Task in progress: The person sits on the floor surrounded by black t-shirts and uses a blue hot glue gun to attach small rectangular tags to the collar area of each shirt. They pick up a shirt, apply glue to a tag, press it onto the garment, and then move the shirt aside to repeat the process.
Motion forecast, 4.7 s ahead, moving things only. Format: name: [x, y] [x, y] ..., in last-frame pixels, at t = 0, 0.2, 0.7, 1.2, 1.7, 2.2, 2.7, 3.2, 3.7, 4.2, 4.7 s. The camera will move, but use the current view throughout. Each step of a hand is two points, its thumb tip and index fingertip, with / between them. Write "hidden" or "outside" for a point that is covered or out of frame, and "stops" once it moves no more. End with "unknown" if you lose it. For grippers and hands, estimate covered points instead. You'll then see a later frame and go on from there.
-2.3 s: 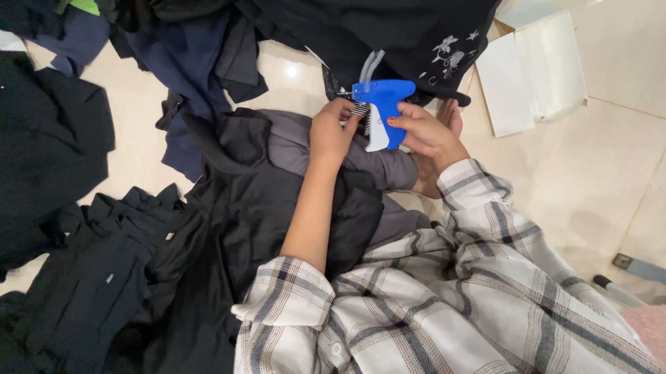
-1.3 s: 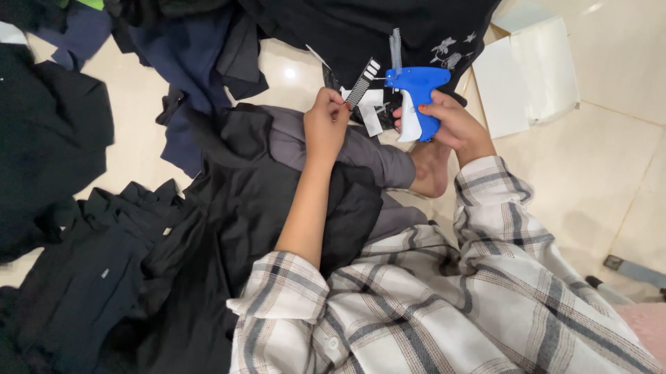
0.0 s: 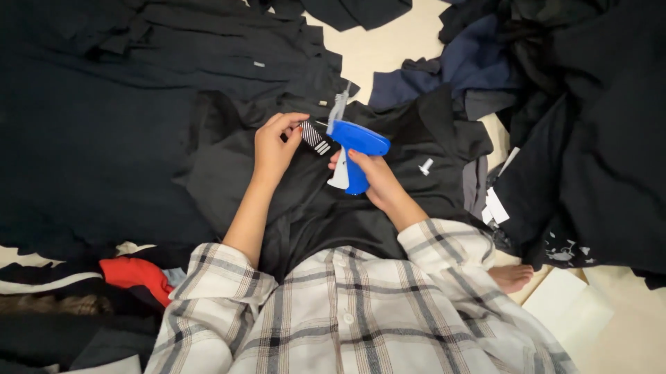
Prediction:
blue tagging gun: [356, 152] [352, 151] [350, 149] [346, 149] [351, 148] [368, 135] stops
black and white striped tag: [314, 137] [317, 137] [321, 137] [325, 144] [326, 146] [348, 133] [347, 131] [348, 128] [349, 128] [349, 131] [351, 133]
left hand: [298, 130]/[306, 117] [301, 129]/[311, 116] [307, 130]/[316, 113] [310, 133]/[312, 98] [317, 133]/[324, 102] [318, 100]/[313, 96] [318, 98]/[319, 101] [319, 103]/[318, 94] [325, 99]/[323, 102] [336, 111]/[335, 107] [338, 113]/[339, 107]
right hand: [349, 148]/[341, 152] [344, 149]/[339, 151] [340, 147]/[339, 148] [336, 148]/[336, 145] [342, 157]/[343, 140] [355, 138]/[362, 128] [351, 134]/[359, 126] [352, 132]/[361, 124] [354, 132]/[361, 122] [359, 132]/[365, 125] [359, 134]/[364, 128]

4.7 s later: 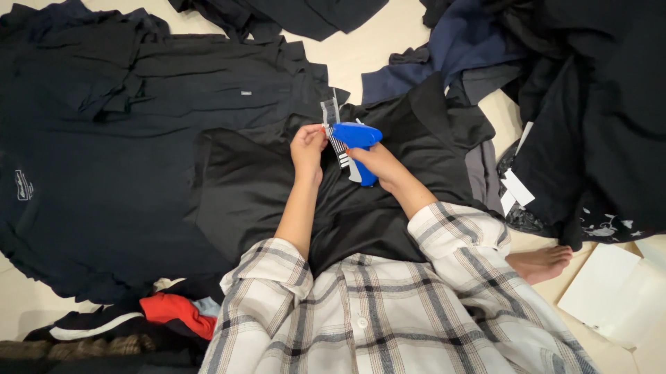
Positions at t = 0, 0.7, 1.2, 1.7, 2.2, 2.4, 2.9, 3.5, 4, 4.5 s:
blue tagging gun: [356, 145] [357, 147] [357, 146] [357, 144] [357, 145] [356, 146] [354, 145] [386, 122] [382, 128] [536, 137]
black and white striped tag: [339, 150] [340, 153] [338, 153] [338, 153] [336, 154] [335, 155] [334, 154] [329, 147] [328, 152] [328, 133]
left hand: [324, 132]/[323, 126] [331, 136]/[333, 128] [334, 138]/[335, 128] [337, 137]/[338, 127] [336, 140]/[337, 129] [336, 141]/[336, 130] [333, 136]/[332, 128] [324, 135]/[323, 125] [332, 137]/[325, 118] [466, 139]/[478, 133]
right hand: [345, 152]/[351, 142] [344, 153]/[351, 144] [343, 152]/[350, 146] [345, 153]/[349, 149] [348, 155]/[349, 155] [348, 156]/[352, 159] [346, 156]/[345, 152] [372, 125]/[367, 120] [368, 129]/[365, 128] [523, 136]/[529, 125]

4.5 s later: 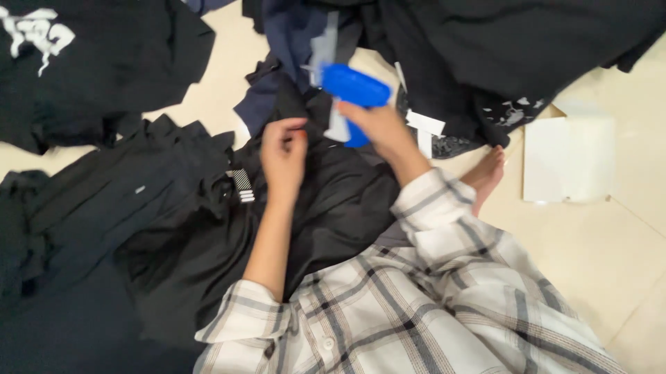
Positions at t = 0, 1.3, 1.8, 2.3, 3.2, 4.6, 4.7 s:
blue tagging gun: [352, 96] [421, 140] stops
black and white striped tag: [243, 186] [243, 186] [243, 186] [226, 163] hidden hidden hidden
plain black t-shirt: [302, 213] [302, 213] [262, 217] [250, 215] outside outside outside
left hand: [304, 134]/[306, 125] [182, 171]/[186, 166] [160, 240]/[152, 237] [121, 210]/[121, 206] outside [490, 65]/[480, 18] [498, 63]/[500, 23]
right hand: [334, 106]/[339, 91] [322, 105]/[321, 96] [255, 131]/[261, 93] [296, 111]/[298, 99] unknown

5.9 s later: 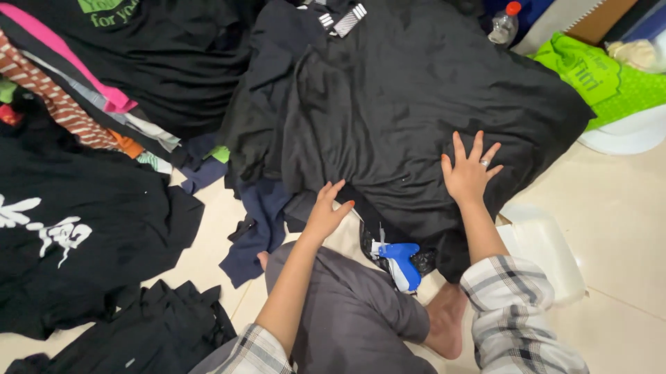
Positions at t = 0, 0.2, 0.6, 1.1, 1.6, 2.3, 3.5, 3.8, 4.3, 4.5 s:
dark navy t-shirt with white neck label: [114, 358] [114, 358] [114, 358] [114, 358] [114, 358] outside outside outside outside outside
left hand: [353, 203]/[343, 181] [329, 211]/[321, 190] [182, 289]/[167, 271] outside outside outside outside outside outside outside
right hand: [443, 159]/[455, 136] [431, 159]/[442, 135] [322, 177]/[318, 144] [169, 345]/[135, 336] [169, 367]/[160, 365] [183, 354]/[180, 336] outside [117, 367]/[107, 362] outside outside

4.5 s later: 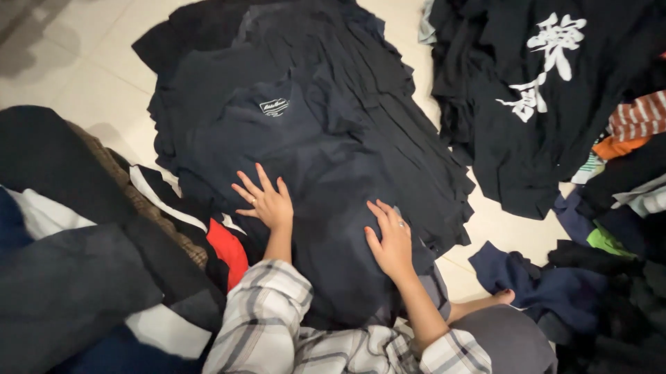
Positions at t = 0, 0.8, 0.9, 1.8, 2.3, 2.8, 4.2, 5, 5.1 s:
dark navy t-shirt with white neck label: [317, 192] [313, 185] [313, 185] [312, 172] stops
left hand: [279, 181]/[258, 165] [284, 185]/[263, 165] [284, 185]/[262, 166] [285, 188]/[261, 166] [278, 188]/[266, 174] [284, 182]/[259, 161] [290, 182]/[268, 160] [292, 186]/[271, 168] [294, 185]/[272, 165]
right hand: [367, 229]/[367, 204] [331, 168]/[320, 146] [329, 150]/[318, 128] [390, 42]/[390, 27] [207, 159]/[197, 126] [329, 133]/[326, 106] [327, 115]/[333, 89] [236, 145]/[229, 114] [240, 136]/[235, 104]

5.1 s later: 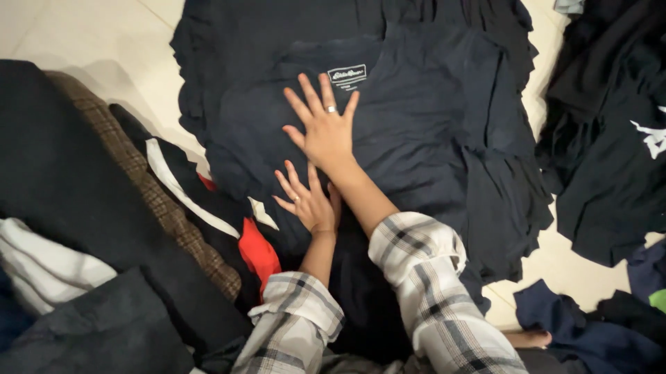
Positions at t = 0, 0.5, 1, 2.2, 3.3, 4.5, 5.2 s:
dark navy t-shirt with white neck label: [366, 180] [366, 180] [366, 180] [366, 180] [375, 259] outside [430, 338]
left hand: [330, 187]/[312, 163] [330, 184]/[311, 157] [331, 186]/[312, 159] [321, 189]/[305, 162] [342, 298]/[329, 261] outside [448, 287]/[450, 258]
right hand: [284, 128]/[285, 90] [366, 91]/[385, 68] [317, 110]/[328, 73] [416, 251]/[419, 222] [440, 321]/[444, 318] outside [455, 303]/[465, 285]

